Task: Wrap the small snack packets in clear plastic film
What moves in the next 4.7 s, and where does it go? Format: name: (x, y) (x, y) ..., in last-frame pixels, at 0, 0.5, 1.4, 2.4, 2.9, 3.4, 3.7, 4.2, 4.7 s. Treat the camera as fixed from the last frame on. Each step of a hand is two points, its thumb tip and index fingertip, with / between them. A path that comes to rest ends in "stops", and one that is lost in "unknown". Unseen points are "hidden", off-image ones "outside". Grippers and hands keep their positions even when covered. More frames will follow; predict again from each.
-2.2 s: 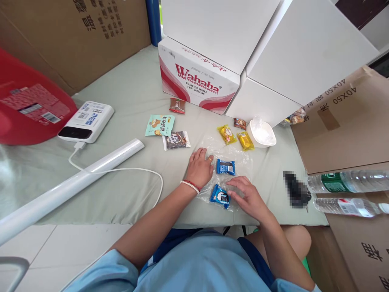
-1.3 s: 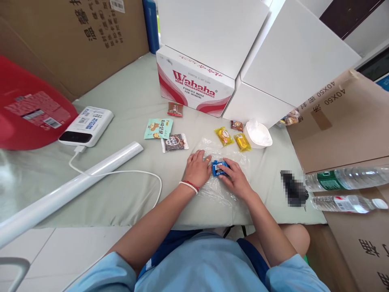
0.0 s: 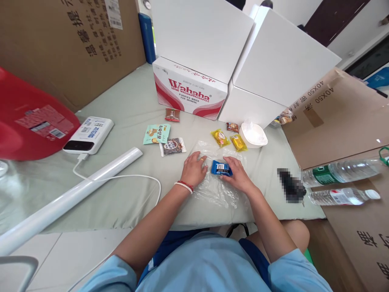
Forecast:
clear plastic film sheet: (219, 174) (219, 174) (221, 164) (226, 165) (219, 167) (208, 168) (215, 167) (227, 168) (218, 163)
left hand: (205, 165)/(206, 157) (195, 200)/(198, 186) (199, 152)/(196, 153) (225, 169)/(225, 166) (217, 167)/(222, 166) (202, 151)/(198, 154) (211, 167)/(211, 166) (224, 176)/(227, 169) (224, 176)/(226, 175)
right hand: (222, 175)/(222, 157) (240, 212)/(237, 206) (247, 165)/(245, 166) (228, 150)/(228, 151) (227, 176)/(223, 178) (228, 178)/(215, 173) (227, 178)/(214, 176) (234, 163)/(233, 156) (226, 163)/(222, 163)

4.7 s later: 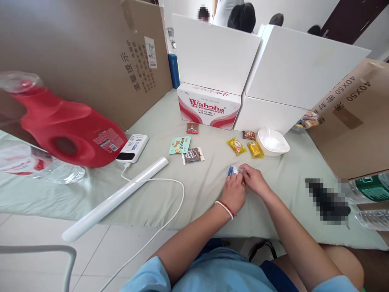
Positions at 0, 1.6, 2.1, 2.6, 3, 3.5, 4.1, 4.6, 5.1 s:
blue snack packet: (233, 171) (295, 156) (294, 147) (292, 138) (291, 131) stops
clear plastic film sheet: (235, 171) (295, 156) (294, 147) (292, 139) (291, 131) stops
clear plastic film sheet: hidden hidden hidden hidden (280, 138) (273, 176) (262, 195) (261, 185) (260, 192)
left hand: (243, 184)/(244, 183) (268, 203)/(273, 204) (276, 206)/(275, 202) (274, 206)/(274, 204) (271, 203)/(274, 205) (275, 186)/(269, 186) (266, 206)/(253, 203) (250, 183)/(243, 184) (259, 196)/(259, 180)
right hand: (243, 170)/(240, 170) (297, 154)/(298, 153) unknown

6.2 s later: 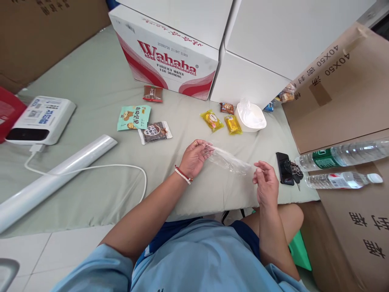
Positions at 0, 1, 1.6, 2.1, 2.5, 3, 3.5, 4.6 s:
clear plastic film sheet: (230, 161) (225, 160) (223, 167) (227, 162) (221, 167) (220, 167) (220, 166) (211, 168)
left hand: (208, 145)/(205, 146) (211, 147)/(208, 152) (210, 147)/(206, 137) (204, 141)/(204, 147) (197, 137)/(201, 146) (200, 141)/(204, 143) (193, 141)/(195, 139) (213, 155)/(210, 145)
right hand: (255, 169)/(256, 164) (245, 168)/(249, 161) (251, 176)/(249, 174) (256, 172)/(256, 168) (251, 185)/(251, 177) (244, 147)/(240, 150) (243, 144)/(245, 149) (186, 133)/(183, 126)

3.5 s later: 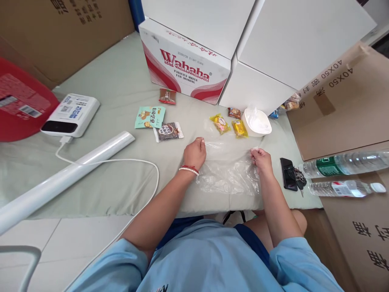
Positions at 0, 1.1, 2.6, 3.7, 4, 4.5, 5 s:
clear plastic film sheet: (227, 166) (218, 168) (222, 166) stops
dark brown and white snack packet: (168, 131) (168, 131) (234, 162) (221, 155) stops
red-brown snack packet: (168, 97) (168, 97) (168, 97) (164, 96) (173, 101) (239, 148) (228, 155)
left hand: (203, 141)/(204, 140) (220, 157)/(218, 146) (217, 154)/(217, 144) (212, 151)/(215, 143) stops
right hand: (249, 148)/(251, 152) (197, 134)/(194, 127) (234, 167)/(229, 155) (168, 107)/(161, 94) (172, 105)/(175, 101) (243, 143)/(241, 146) (231, 164)/(222, 148)

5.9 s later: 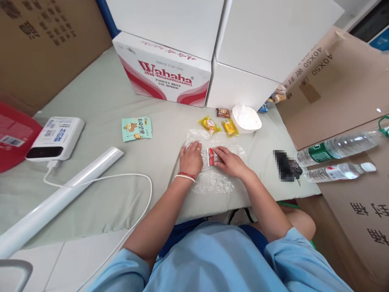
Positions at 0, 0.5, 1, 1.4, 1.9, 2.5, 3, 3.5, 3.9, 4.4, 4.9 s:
clear plastic film sheet: (214, 165) (214, 165) (219, 156) (213, 151) (214, 149) (216, 156) (210, 156) (225, 155) (222, 156) (211, 152) (214, 155)
left hand: (199, 153)/(203, 145) (199, 192)/(200, 181) (194, 158)/(192, 159) (185, 142)/(186, 141) (218, 156)/(220, 154) (206, 155)/(210, 155) (202, 150)/(196, 151) (222, 156)/(222, 158) (221, 166)/(223, 156) (219, 166)/(222, 160) (214, 159)/(212, 154)
right hand: (216, 164)/(212, 149) (243, 194)/(240, 185) (248, 158)/(246, 159) (237, 144)/(234, 143) (217, 137)/(217, 135) (224, 160)/(215, 159) (221, 165)/(211, 164) (225, 168)/(218, 170) (233, 155)/(234, 153) (217, 148)/(217, 151) (220, 151)/(217, 151)

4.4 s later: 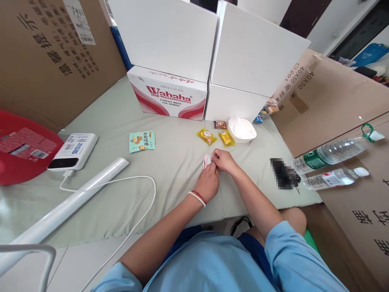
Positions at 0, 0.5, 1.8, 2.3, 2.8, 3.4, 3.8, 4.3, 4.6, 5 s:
clear plastic film sheet: (208, 161) (211, 164) (268, 125) (265, 118) stops
red-brown snack packet: (207, 161) (211, 164) (268, 125) (265, 118) stops
clear plastic film sheet: hidden hidden hidden hidden hidden (253, 128) (244, 148) (226, 163) (219, 166) (219, 169)
left hand: (216, 174)/(219, 168) (211, 167)/(209, 162) (248, 206)/(249, 203) unknown
right hand: (214, 157)/(214, 159) (216, 159)/(213, 160) (272, 122)/(273, 124) (265, 118)/(267, 117) (271, 117)/(270, 116) (259, 126)/(258, 126) (247, 147)/(249, 146) (232, 160)/(232, 160) (229, 163)/(229, 162) (220, 166)/(223, 169)

